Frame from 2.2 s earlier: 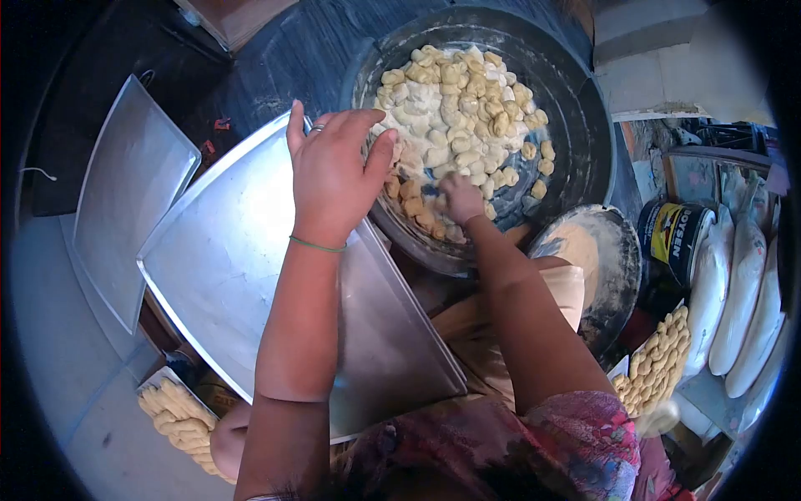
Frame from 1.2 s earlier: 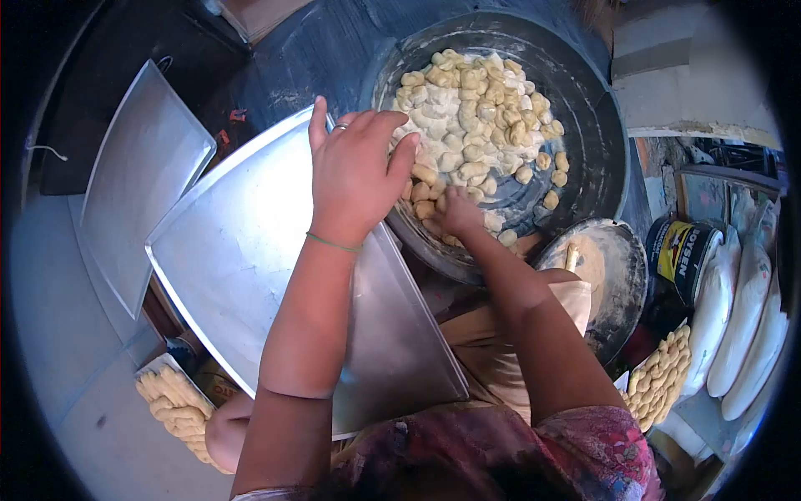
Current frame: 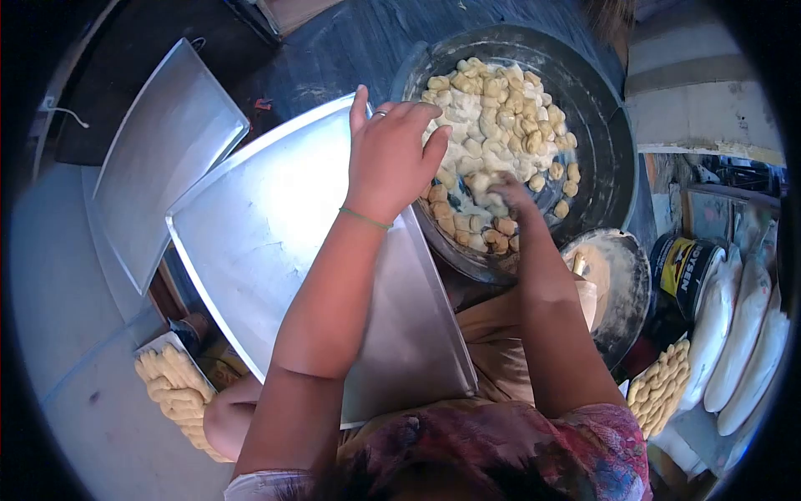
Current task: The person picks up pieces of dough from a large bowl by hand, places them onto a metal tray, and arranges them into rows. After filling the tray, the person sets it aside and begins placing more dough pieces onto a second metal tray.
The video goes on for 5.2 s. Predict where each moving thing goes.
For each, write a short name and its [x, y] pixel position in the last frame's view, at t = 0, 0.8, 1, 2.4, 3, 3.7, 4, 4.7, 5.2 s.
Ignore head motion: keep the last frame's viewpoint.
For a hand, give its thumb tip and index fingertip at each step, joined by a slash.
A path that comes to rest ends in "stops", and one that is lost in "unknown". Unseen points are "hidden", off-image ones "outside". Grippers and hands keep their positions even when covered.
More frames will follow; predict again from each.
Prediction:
rectangular metal tray: [323, 261] [330, 300] [327, 292] [329, 289] [328, 289] [327, 300] stops
large handful of dough pieces: [486, 188] [475, 225] [316, 292] [337, 296] [337, 296] [337, 296] [331, 303] hidden hidden
small handful of dough pieces: hidden hidden hidden [534, 154] [450, 175] [337, 395] [353, 387] stops
round dough piece: hidden hidden hidden hidden hidden [354, 289] [354, 289] [333, 268] [319, 253]
left hand: [446, 130]/[437, 116] [307, 215]/[299, 193] [275, 230]/[257, 202] [277, 225]/[258, 197] [277, 225]/[259, 196] [263, 320]/[265, 299] [278, 333]/[271, 308] [204, 262]/[194, 242] [213, 259]/[198, 237]
right hand: [488, 187]/[493, 173] [495, 268]/[501, 213] [352, 345]/[335, 313] [527, 160]/[545, 149] [460, 184]/[457, 170] [357, 405]/[328, 410] [338, 383]/[296, 372] [214, 240]/[222, 198] [305, 232]/[313, 200]

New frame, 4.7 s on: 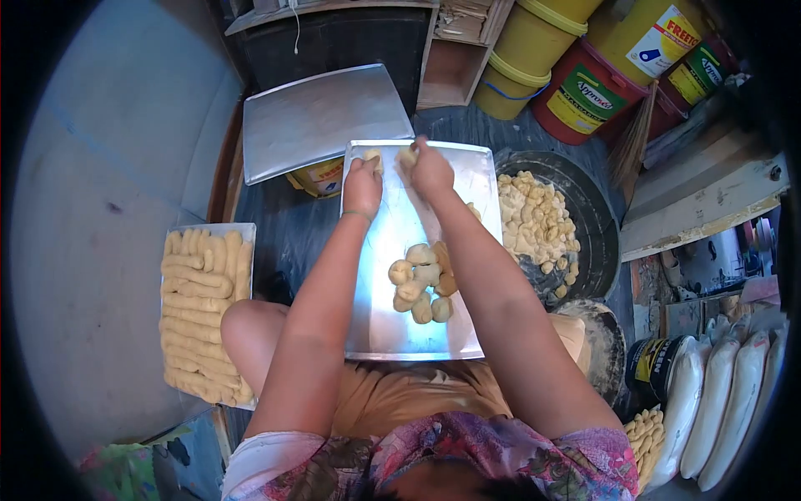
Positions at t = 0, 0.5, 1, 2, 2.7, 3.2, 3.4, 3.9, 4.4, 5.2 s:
round dough piece: [462, 204] [457, 195] [435, 161] stops
round dough piece: hidden [456, 235] [450, 234] [460, 162] stops
round dough piece: hidden [420, 255] [420, 255] [420, 255] [380, 198] stops
lumpy dough piece: hidden [444, 258] [444, 258] [444, 258] [431, 185] [409, 198] stops
lumpy dough piece: hidden [464, 249] [464, 249] [464, 249] [464, 249] [446, 244] [433, 200] [433, 200] [442, 197] [440, 198]
lumpy dough piece: hidden [428, 274] [428, 274] [428, 274] [428, 274] [428, 274] [428, 274] [448, 249] [463, 196] [466, 198]
round dough piece: [400, 272] [400, 272] [400, 272] [400, 272] [400, 272] [400, 272] [400, 272] [400, 272] [400, 272] [374, 234]
round dough piece: hidden [453, 289] [453, 289] [453, 289] [453, 289] [453, 289] [453, 289] [453, 289] [453, 289] [406, 233]
left hand: [376, 172]/[375, 160] [392, 170]/[392, 155] [417, 171]/[417, 159] [412, 172]/[407, 150] [383, 205]/[375, 186] [379, 198]/[369, 183] [378, 206]/[376, 191] [428, 208]/[423, 186] [439, 205]/[435, 183] [373, 245]/[372, 226]
right hand: [401, 162]/[416, 149] [456, 182]/[464, 173] [442, 229]/[443, 212] [460, 175]/[463, 153] [434, 188]/[439, 175] [442, 242]/[441, 224] [431, 201]/[438, 187] [447, 259]/[445, 233] [463, 215]/[463, 191] [408, 242]/[412, 225]

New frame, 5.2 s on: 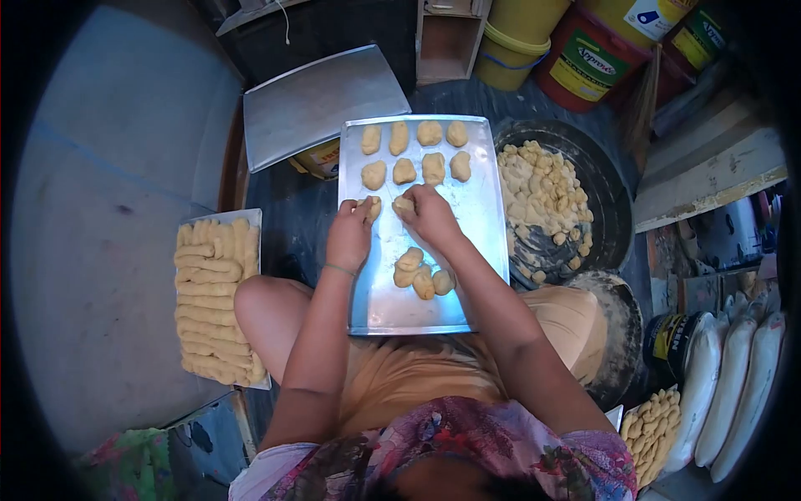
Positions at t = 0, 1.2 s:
lumpy dough piece: [409, 259] [437, 210]
round dough piece: [442, 282] [461, 237]
left hand: [369, 219]/[368, 200] [433, 222]/[437, 202]
right hand: [404, 214]/[407, 196] [464, 248]/[465, 231]

